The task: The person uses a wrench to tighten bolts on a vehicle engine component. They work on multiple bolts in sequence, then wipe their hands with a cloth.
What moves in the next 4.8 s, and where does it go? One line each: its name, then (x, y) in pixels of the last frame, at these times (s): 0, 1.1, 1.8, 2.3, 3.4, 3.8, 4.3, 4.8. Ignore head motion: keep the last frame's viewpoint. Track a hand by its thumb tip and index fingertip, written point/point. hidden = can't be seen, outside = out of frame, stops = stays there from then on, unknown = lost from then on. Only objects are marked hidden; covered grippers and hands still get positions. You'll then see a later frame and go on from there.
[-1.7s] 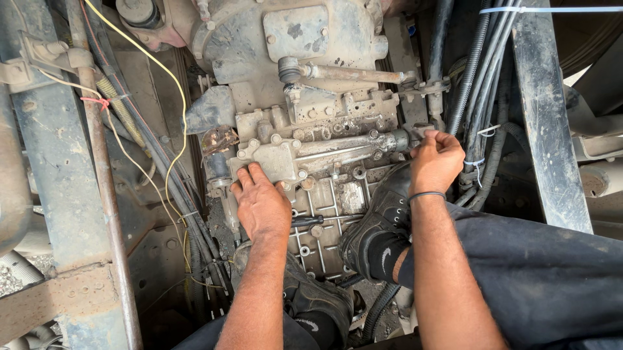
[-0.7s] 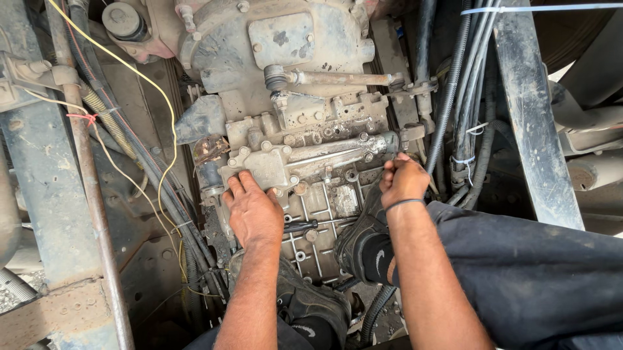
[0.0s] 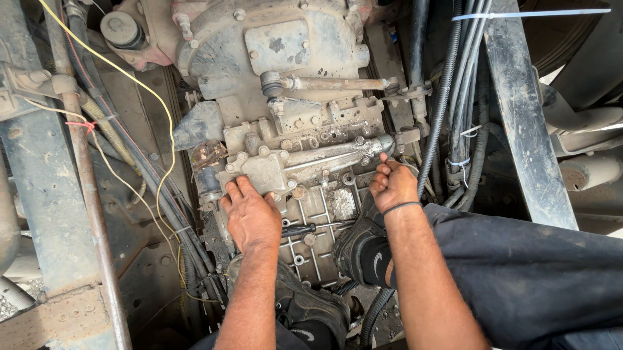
small flat silver wrench: hidden (326, 163) (320, 167) (327, 170) (341, 170) (346, 164) (351, 162) (347, 166)
left hand: (269, 199)/(242, 180) (268, 199)/(241, 180) (269, 198)/(238, 180) (262, 210)/(242, 190) (282, 229)/(241, 198) stops
right hand: (388, 161)/(383, 156) (333, 173)/(331, 170) (325, 172)/(325, 172) (326, 195)/(324, 185) (359, 175)/(355, 172) (362, 163)/(361, 160) (362, 162)/(363, 158) (365, 170)/(370, 166)

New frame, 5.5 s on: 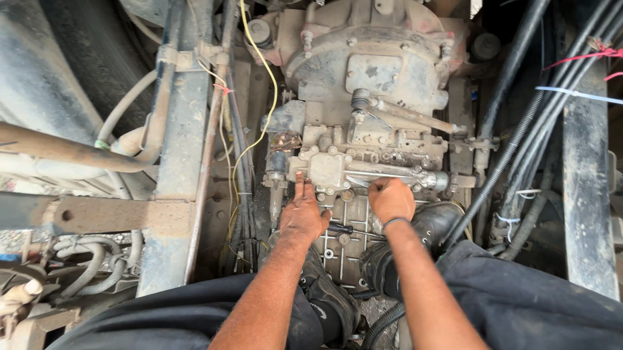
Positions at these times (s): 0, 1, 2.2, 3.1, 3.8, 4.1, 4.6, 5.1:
small flat silver wrench: (359, 182) (358, 214) hidden hidden hidden hidden hidden hidden
left hand: (328, 214)/(305, 180) (327, 244)/(312, 228) unknown
right hand: (375, 187)/(377, 185) (374, 222)/(372, 212) (240, 245)/(211, 217) (213, 300)/(193, 260) outside/(183, 336) outside outside outside

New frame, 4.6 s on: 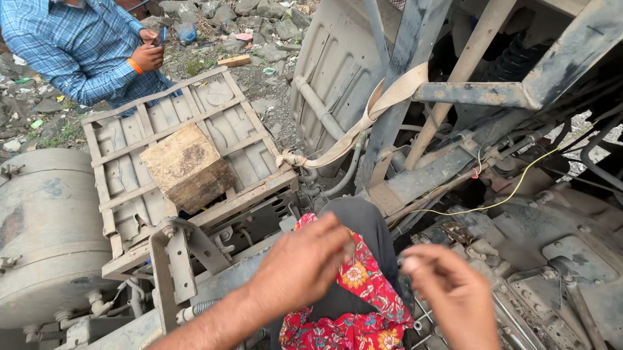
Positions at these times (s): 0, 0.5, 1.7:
red floral cloth: (358, 282) (384, 290) (173, 140)
left hand: (339, 266)/(342, 254) (356, 320)/(364, 270) (189, 163)/(160, 155)
right hand: (409, 265)/(406, 253) (425, 316)/(427, 289) (453, 248)/(449, 248)

